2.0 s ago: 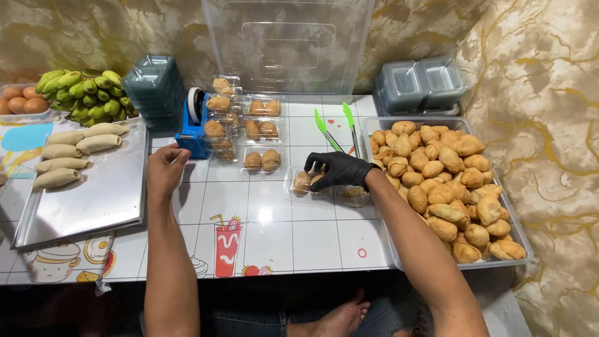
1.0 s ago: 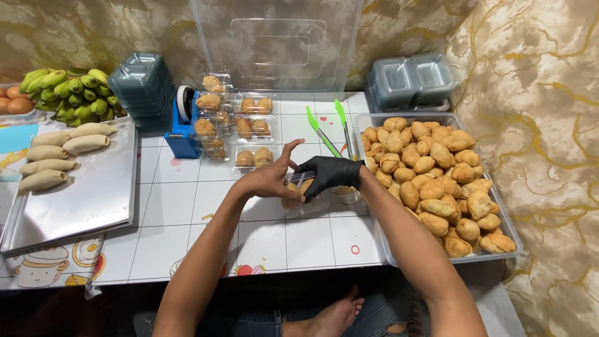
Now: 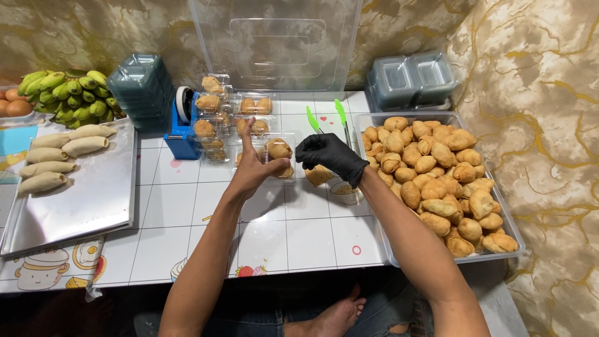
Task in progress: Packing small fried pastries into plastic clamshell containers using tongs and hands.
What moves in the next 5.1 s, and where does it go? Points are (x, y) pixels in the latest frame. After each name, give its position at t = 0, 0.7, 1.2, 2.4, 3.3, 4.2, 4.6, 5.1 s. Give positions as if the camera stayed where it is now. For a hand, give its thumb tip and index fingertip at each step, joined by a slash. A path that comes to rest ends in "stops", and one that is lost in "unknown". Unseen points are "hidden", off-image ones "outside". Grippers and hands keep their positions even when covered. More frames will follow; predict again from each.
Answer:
clear clamshell with two pastries: (279, 157) (284, 180) (301, 184) (279, 157) (281, 158) (278, 160) (270, 155) (269, 154)
left hand: (289, 161)/(252, 114) (283, 186)/(291, 132) (302, 191)/(300, 138) (287, 156)/(276, 128) (290, 160)/(273, 127) (295, 159)/(262, 125) (289, 153)/(253, 125) (286, 152)/(250, 124)
right hand: (294, 158)/(296, 153) (296, 143)/(294, 130) (296, 142)/(297, 138) (303, 148)/(301, 147) (300, 154)/(301, 150) (299, 158)/(303, 152) (307, 136)/(307, 127) (299, 146)/(300, 144)

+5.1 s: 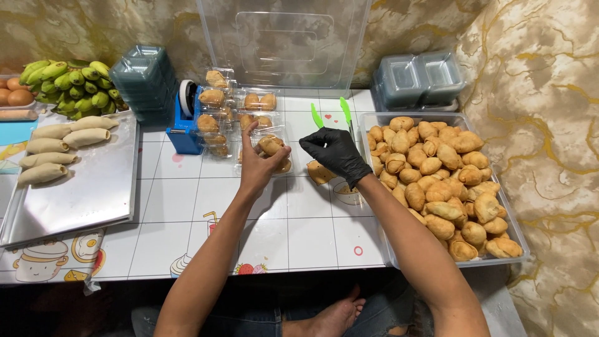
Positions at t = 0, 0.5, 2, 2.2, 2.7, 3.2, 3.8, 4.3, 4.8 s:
clear clamshell with two pastries: (273, 152) (274, 152) (281, 155) stops
left hand: (290, 149)/(255, 120) (292, 149)/(255, 121) (293, 150)/(278, 132) (291, 154)/(283, 133) (292, 154)/(281, 132) (294, 154)/(282, 135) stops

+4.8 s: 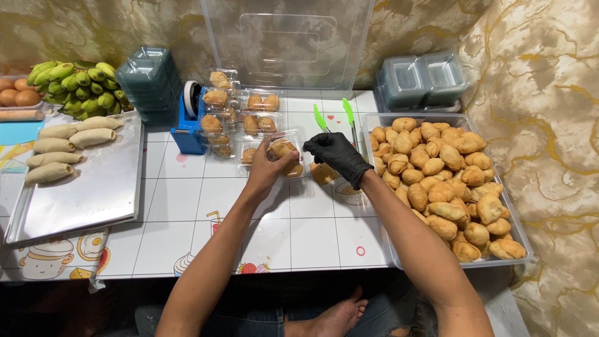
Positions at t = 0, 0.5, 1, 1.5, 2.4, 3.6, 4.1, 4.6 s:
clear clamshell with two pastries: (286, 157) (291, 162) (296, 173) (286, 151) (293, 123) (262, 97) (256, 97) (259, 93)
left hand: (299, 156)/(283, 138) (302, 160)/(287, 140) (303, 176)/(298, 155) (285, 143)/(273, 129) (232, 126)/(229, 120) stops
right hand: (303, 145)/(306, 151) (305, 145)/(307, 150) (306, 147)/(308, 150) (308, 141)/(312, 145) (308, 118)/(310, 120) (281, 97)/(282, 97) (261, 105)/(254, 86) (261, 107)/(254, 91)

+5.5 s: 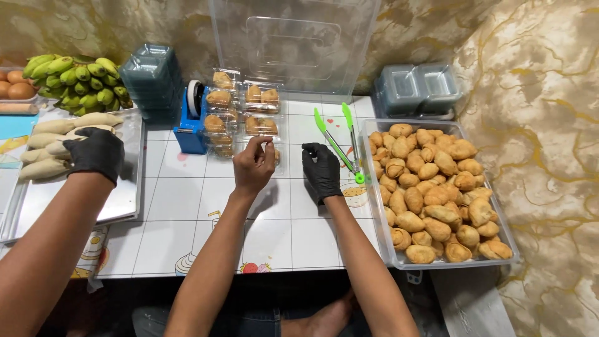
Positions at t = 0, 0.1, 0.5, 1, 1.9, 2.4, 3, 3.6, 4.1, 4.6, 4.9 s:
bunch of nested empty clamshells: (420, 84) (420, 84) (420, 84) (429, 76) (431, 79) (434, 77) (393, 76) (308, 180) (313, 181) (309, 176) (309, 177)
left hand: (268, 145)/(271, 144) (271, 150)/(274, 150) (266, 168)/(270, 167) (267, 171)/(270, 168) (264, 169)/(268, 167) (264, 170)/(267, 168) (288, 171)/(280, 161) (306, 224)/(305, 218) (314, 224)/(313, 211) (305, 224)/(309, 211) (305, 225)/(308, 212)
right hand: (304, 152)/(303, 147) (310, 146)/(308, 142) (370, 104)/(380, 98) (414, 77)/(411, 89) (400, 93)/(401, 87) (412, 89)/(406, 78) (430, 65)/(451, 50) (319, 164)/(325, 158) (320, 211)/(327, 190) (306, 223)/(324, 193) (308, 222)/(325, 193)

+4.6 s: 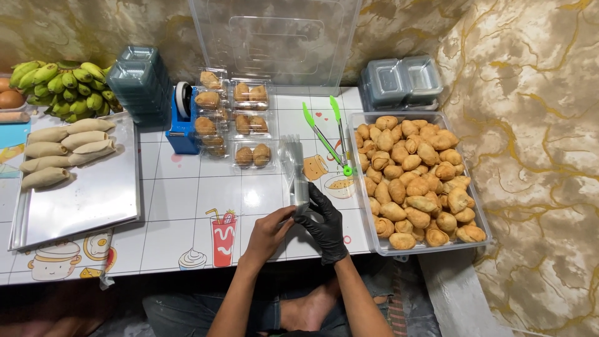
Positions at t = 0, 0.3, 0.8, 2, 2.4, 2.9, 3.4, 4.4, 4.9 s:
bunch of nested empty clamshells: (296, 175) (297, 175) (297, 174) (298, 173) (298, 174) (298, 173) (301, 176) (279, 168) (289, 177)
left hand: (294, 220)/(297, 208) (294, 220)/(297, 208) (292, 220)/(297, 208) (292, 220)/(297, 208) (292, 220)/(298, 208) (292, 220)/(298, 208) (293, 219)/(299, 208) (243, 197)/(247, 188) (253, 196)/(255, 182)
right hand: (295, 218)/(311, 189) (297, 217)/(312, 189) (296, 216)/(311, 189) (300, 215)/(312, 191) (302, 213)/(311, 191) (303, 213)/(313, 191) (320, 206)/(326, 193) (332, 209)/(349, 194) (311, 215)/(316, 186)

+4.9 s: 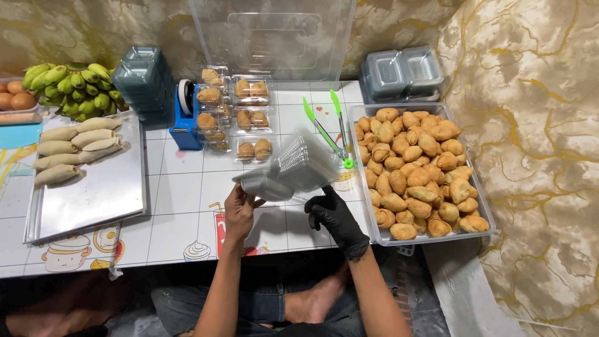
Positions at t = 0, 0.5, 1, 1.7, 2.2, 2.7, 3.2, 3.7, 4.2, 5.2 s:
bunch of nested empty clamshells: (286, 168) (286, 189) (373, 76) (406, 64) stops
single empty clear clamshell: (315, 172) (311, 171) (311, 171) (311, 171) (311, 171) (311, 171) (307, 171) (298, 174) stops
left hand: (253, 189)/(255, 176) (258, 188)/(261, 178) (263, 196)/(268, 192) (264, 196)/(269, 191) (266, 198)/(269, 192) (269, 198)/(269, 193) (279, 207)/(273, 195) (302, 217)/(285, 181) (302, 220)/(286, 183) (301, 222)/(289, 186)
right hand: (310, 206)/(315, 178) (311, 206)/(296, 190) (364, 116)/(372, 88) (388, 92)/(394, 66) (371, 95)/(395, 68) (336, 138)/(338, 113) (299, 202)/(298, 196) (296, 211)/(300, 204) (295, 214)/(298, 205) (293, 205)/(296, 199)

